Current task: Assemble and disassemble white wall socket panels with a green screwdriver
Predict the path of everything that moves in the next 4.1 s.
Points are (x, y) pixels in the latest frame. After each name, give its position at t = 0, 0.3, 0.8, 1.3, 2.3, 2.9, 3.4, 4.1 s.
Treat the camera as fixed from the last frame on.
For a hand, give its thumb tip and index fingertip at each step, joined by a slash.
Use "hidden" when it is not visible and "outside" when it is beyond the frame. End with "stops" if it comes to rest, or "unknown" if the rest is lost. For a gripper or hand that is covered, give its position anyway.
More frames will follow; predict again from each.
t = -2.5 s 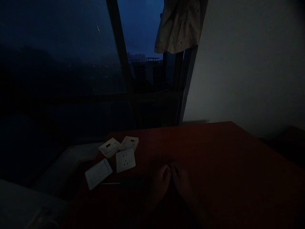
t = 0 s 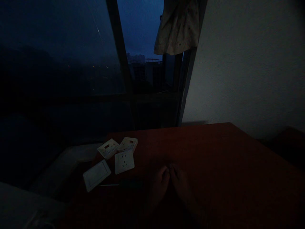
left hand: (168, 170)/(171, 174) (168, 170)/(171, 172) (168, 170)/(172, 173) (168, 170)/(172, 173) (168, 171)/(171, 177) (147, 194)/(146, 186) (137, 192)/(136, 184) (126, 192)/(126, 182)
right hand: (171, 168)/(167, 173) (171, 168)/(167, 173) (171, 168)/(167, 173) (171, 168)/(167, 173) (170, 169)/(167, 174) (155, 174)/(151, 176) (143, 178)/(141, 177) (163, 177)/(158, 179)

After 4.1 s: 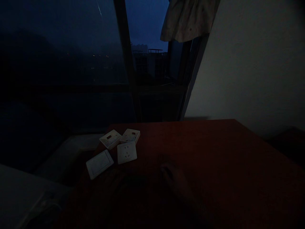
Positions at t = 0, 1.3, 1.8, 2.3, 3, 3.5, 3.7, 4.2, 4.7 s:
green-handled screwdriver: (125, 178) (178, 155) (176, 156) (176, 155) (185, 152) stops
white socket back box: (131, 136) (131, 136) (133, 135) (146, 142) (171, 156) (173, 159) (173, 159) (174, 159) (176, 158)
left hand: (128, 181)/(128, 172) (139, 143)/(138, 134) (137, 135)/(133, 129) unknown
right hand: (164, 169)/(159, 170) (176, 160)/(174, 159) (174, 162)/(173, 161) (175, 161)/(174, 161) (181, 157)/(180, 157) stops

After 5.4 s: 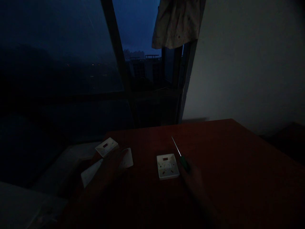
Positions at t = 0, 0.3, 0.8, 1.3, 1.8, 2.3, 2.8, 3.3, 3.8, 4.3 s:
green-handled screwdriver: (182, 157) (182, 157) (182, 159) (192, 201) (188, 210) (188, 210) (188, 210) stops
white five-hole socket panel: (125, 159) (128, 156) (146, 170) (158, 174) (158, 174) (158, 174) (157, 174) (156, 174) (159, 177) (157, 178)
white square cover frame: (125, 159) (128, 156) (146, 170) (158, 174) (158, 174) (158, 174) (157, 174) (157, 174) (159, 175) (145, 155)
left hand: (125, 167)/(127, 150) (128, 164)/(129, 146) (146, 179)/(146, 155) (161, 185)/(157, 161) (160, 184)/(156, 161) (161, 185)/(156, 161) (159, 185)/(156, 161) (158, 184)/(155, 160) (162, 191)/(159, 163) (147, 163)/(148, 147)
right hand: (180, 164)/(179, 160) (180, 164)/(179, 160) (181, 168)/(179, 163) (198, 216)/(193, 200) (194, 226)/(188, 208) outside/(188, 208) (194, 228)/(188, 209) outside/(186, 209) (190, 223)/(184, 208) (191, 223)/(186, 210)

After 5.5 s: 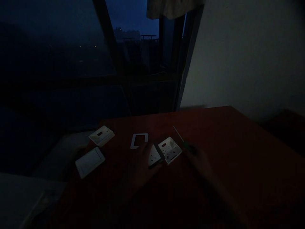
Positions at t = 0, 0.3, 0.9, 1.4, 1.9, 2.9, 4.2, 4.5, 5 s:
green-handled screwdriver: (184, 142) (176, 142) (175, 148) (174, 149) stops
white socket back box: (170, 150) (171, 150) (167, 157) (166, 158) (166, 158) stops
white five-hole socket panel: (153, 156) (167, 150) (164, 157) stops
left hand: (158, 165)/(154, 143) (171, 161)/(168, 139) (169, 170)/(168, 146) (166, 166)/(167, 147) (166, 168)/(167, 148) (165, 168)/(165, 148) (166, 169)/(166, 150) stops
right hand: (184, 149)/(183, 145) (177, 148)/(175, 146) (176, 155)/(173, 152) (176, 156)/(173, 153) (175, 157)/(173, 153) (175, 158)/(172, 153) stops

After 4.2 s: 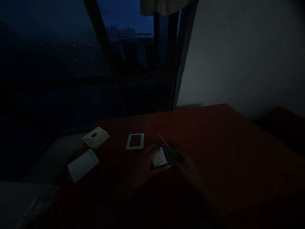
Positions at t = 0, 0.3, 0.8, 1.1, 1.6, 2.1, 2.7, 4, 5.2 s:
green-handled screwdriver: (170, 149) (170, 149) (169, 150) (169, 150) (175, 146) (174, 146) (174, 147) (175, 146) (176, 141)
left hand: (163, 169)/(162, 150) (163, 170)/(163, 150) (163, 170)/(163, 150) (163, 170)/(163, 151) (155, 164)/(154, 145) (119, 165)/(118, 157) (135, 162)/(137, 161) (163, 153)/(167, 154) (166, 154)/(168, 150)

